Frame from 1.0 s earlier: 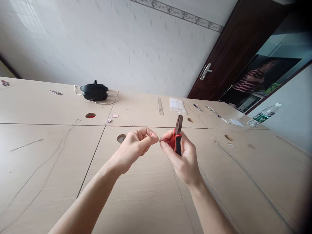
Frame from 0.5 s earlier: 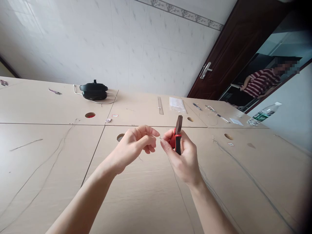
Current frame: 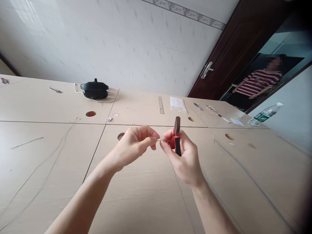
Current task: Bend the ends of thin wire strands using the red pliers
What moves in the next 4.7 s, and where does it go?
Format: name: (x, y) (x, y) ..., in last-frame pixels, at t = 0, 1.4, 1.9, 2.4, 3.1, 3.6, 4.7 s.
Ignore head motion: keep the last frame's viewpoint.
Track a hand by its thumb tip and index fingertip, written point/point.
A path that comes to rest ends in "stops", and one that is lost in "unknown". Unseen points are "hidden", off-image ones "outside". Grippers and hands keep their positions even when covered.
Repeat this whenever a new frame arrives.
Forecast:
left hand: (157, 139)/(160, 143) (160, 137)/(157, 149) (160, 139)/(157, 148) (160, 140)/(158, 146) (160, 143)/(160, 147) (158, 145)/(158, 147) (158, 141)/(154, 148)

